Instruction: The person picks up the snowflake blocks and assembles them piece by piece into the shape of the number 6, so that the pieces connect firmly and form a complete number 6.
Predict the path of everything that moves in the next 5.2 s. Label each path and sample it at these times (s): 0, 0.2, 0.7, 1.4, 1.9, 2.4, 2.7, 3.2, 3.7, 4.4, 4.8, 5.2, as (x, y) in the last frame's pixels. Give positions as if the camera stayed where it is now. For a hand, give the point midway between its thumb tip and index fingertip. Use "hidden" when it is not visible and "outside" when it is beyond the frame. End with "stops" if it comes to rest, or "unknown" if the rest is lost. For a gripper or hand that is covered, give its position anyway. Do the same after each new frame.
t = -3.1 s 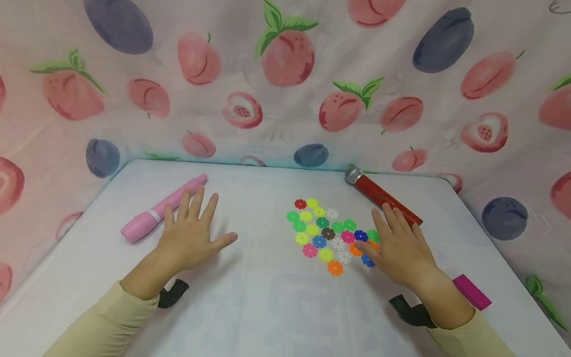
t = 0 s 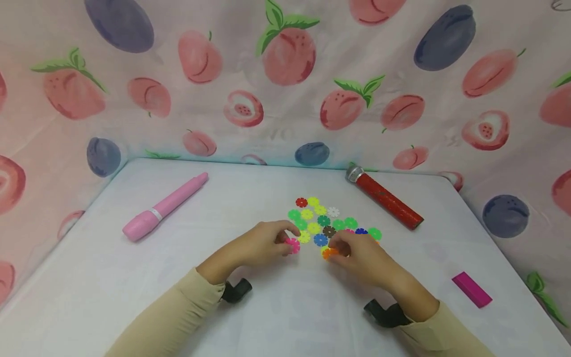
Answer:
pink snowflake block: (293, 245) (292, 236) (296, 231) (297, 236) (290, 228) (288, 226) stops
orange snowflake block: (331, 253) (322, 243) (313, 230) (308, 235) (303, 228) (302, 226) (302, 227) (302, 229) (302, 229) (301, 228) stops
yellow snowflake block: (326, 253) (326, 253) (326, 253) (326, 253) (326, 253) (326, 253) (327, 251) (325, 253) (326, 253) (316, 227) stops
left hand: (297, 245) (296, 236) (300, 232) (301, 235) (297, 230) (294, 228) stops
right hand: (329, 255) (322, 244) (312, 234) (310, 236) (316, 231) (326, 247) (328, 250) (326, 253) (324, 254) (319, 227) stops

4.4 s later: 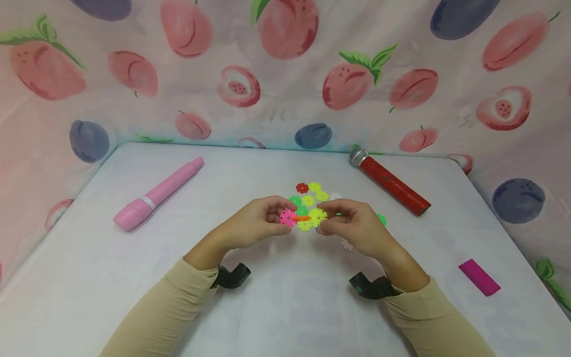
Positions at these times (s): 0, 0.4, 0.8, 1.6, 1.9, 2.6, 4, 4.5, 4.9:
pink snowflake block: (288, 218) (287, 214) (285, 216) (285, 215) (282, 218) (277, 220) stops
orange snowflake block: (302, 218) (301, 217) (300, 216) (300, 215) (297, 217) (287, 219) stops
yellow snowflake block: (318, 217) (315, 216) (314, 216) (314, 214) (309, 219) (301, 220) (297, 216) stops
blue snowflake block: hidden hidden hidden hidden hidden hidden (326, 231) (316, 217) (313, 217)
right hand: (321, 217) (319, 217) (318, 217) (317, 216) (314, 219) (315, 219) (323, 230) (316, 222) (316, 220)

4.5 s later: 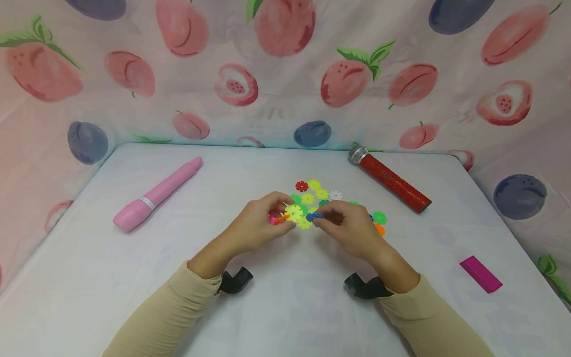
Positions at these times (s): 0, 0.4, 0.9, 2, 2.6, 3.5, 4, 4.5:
pink snowflake block: (274, 219) (275, 221) (274, 220) (275, 242) stops
blue snowflake block: (315, 215) (312, 216) (310, 216) (297, 210) stops
brown snowflake block: hidden hidden hidden hidden (331, 217) (329, 222) (331, 224) (318, 211)
right hand: (316, 220) (315, 219) (314, 219) (320, 211) (331, 219) (328, 223) (325, 226) (321, 212)

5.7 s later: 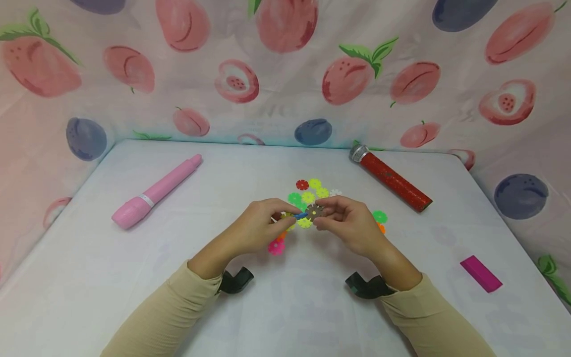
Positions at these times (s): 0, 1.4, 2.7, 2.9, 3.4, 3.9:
pink snowflake block: (277, 247) (281, 250) (272, 257) (272, 259) (271, 262) (277, 266)
orange snowflake block: (281, 237) (283, 240) (274, 245) (274, 248) (275, 250) (278, 253)
yellow snowflake block: (286, 220) (284, 219) (276, 222) (277, 224) (277, 226) (282, 242)
blue snowflake block: (302, 215) (301, 216) (287, 218) (288, 221) stops
brown snowflake block: (314, 211) (312, 212) (297, 214) (299, 216) stops
white snowflake block: (341, 228) (341, 228) (341, 228) (341, 228) (341, 226) (336, 212)
right hand: (317, 214) (315, 214) (341, 222) (341, 223) (341, 224) (333, 215)

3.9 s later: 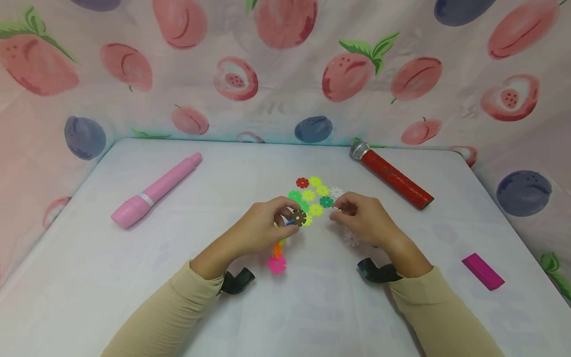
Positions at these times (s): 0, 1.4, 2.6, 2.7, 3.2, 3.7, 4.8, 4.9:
pink snowflake block: (277, 265) (276, 265) (293, 268) (293, 268) (291, 271) stops
orange snowflake block: (278, 252) (277, 252) (287, 256) (287, 256) (286, 259) stops
blue snowflake block: (290, 223) (290, 223) hidden hidden hidden hidden (285, 239) (286, 240)
brown snowflake block: (299, 217) (299, 218) (285, 214) (285, 214) (286, 217) stops
white snowflake block: (336, 210) (313, 218) (296, 210) (295, 210) (298, 214) (300, 217) (298, 222) (298, 223)
white snowflake block: (352, 239) (352, 239) (352, 239) (352, 239) (348, 234) (347, 229) (318, 214) (317, 214)
right hand: (333, 214) (315, 222) (344, 222) (344, 226) (342, 227) (343, 227) (323, 212) (323, 212)

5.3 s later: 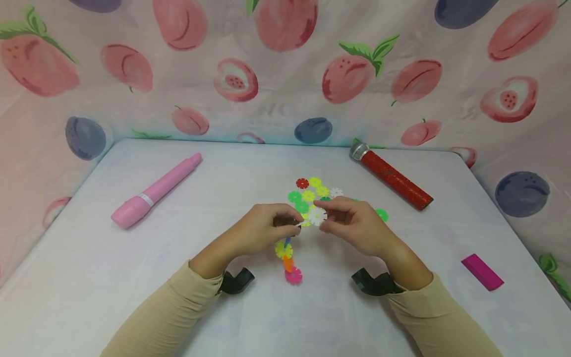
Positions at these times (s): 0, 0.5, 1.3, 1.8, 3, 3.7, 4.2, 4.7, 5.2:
pink snowflake block: (294, 276) (290, 284) (292, 274) (289, 269) (277, 273) (275, 275) (275, 277) (281, 279) (296, 287)
orange snowflake block: (288, 265) (286, 271) (285, 261) (281, 258) (272, 259) (270, 262) (271, 263) (275, 266) (286, 276)
yellow snowflake block: (284, 251) (281, 257) (279, 249) (275, 245) (269, 246) (267, 249) (266, 251) (270, 254) (276, 265)
blue snowflake block: (287, 241) (286, 246) (280, 238) (276, 236) hidden hidden hidden hidden (276, 252)
brown snowflake block: hidden hidden (280, 219) (275, 212) (274, 214) (275, 215) (274, 215) (277, 219) (277, 242)
white snowflake block: (302, 224) (302, 226) (289, 214) (288, 209) (288, 210) (288, 211) (286, 212) (287, 215) hidden
white snowflake block: (317, 216) (314, 221) (300, 207) (298, 204) (300, 209) (299, 210) (297, 210) (298, 212) (291, 217)
yellow snowflake block: (305, 220) (305, 220) (305, 220) (307, 225) (316, 211) (312, 214) (309, 214) stops
left hand: (303, 229) (301, 232) (290, 216) (293, 208) (299, 209) (298, 212) (296, 212) (298, 215) (298, 219)
right hand: (320, 215) (316, 220) (312, 224) (310, 231) (320, 216) (316, 216) (315, 217) (315, 217) (320, 213)

